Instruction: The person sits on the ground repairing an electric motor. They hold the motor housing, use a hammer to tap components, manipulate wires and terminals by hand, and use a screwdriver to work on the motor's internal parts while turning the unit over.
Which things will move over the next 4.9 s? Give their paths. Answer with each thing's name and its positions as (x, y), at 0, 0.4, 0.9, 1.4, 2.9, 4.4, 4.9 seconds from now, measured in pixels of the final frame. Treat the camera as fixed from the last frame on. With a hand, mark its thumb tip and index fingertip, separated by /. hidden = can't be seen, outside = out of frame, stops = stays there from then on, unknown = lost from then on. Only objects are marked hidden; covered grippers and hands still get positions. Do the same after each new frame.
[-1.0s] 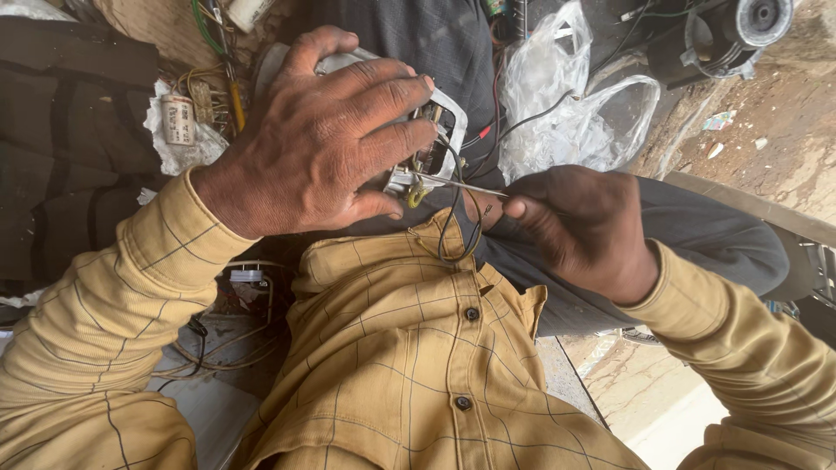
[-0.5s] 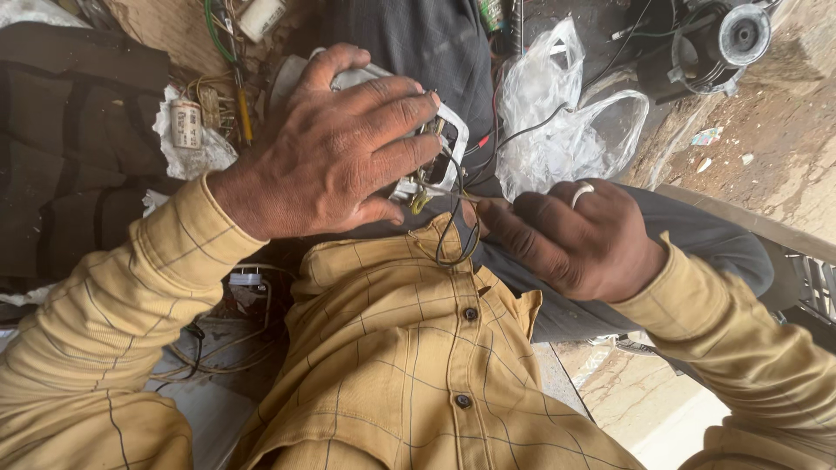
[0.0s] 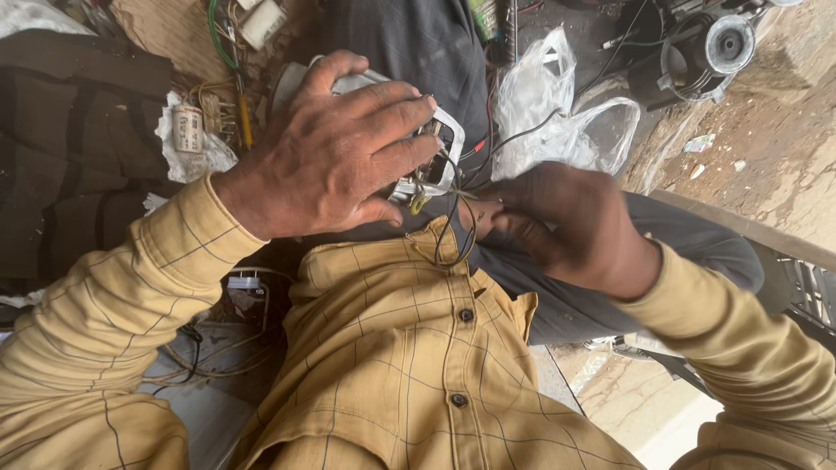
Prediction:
left hand: (392, 225)/(436, 149) (394, 226)/(439, 142) (395, 223)/(440, 139) (395, 222)/(439, 138) (394, 224)/(441, 131) (389, 227)/(433, 148) (390, 228)/(447, 117)
right hand: (504, 233)/(491, 201) (505, 202)/(489, 203) (506, 206)/(488, 189) (507, 211)/(504, 191) (512, 195)/(491, 184) (498, 227)/(490, 197) (505, 204)/(506, 180)

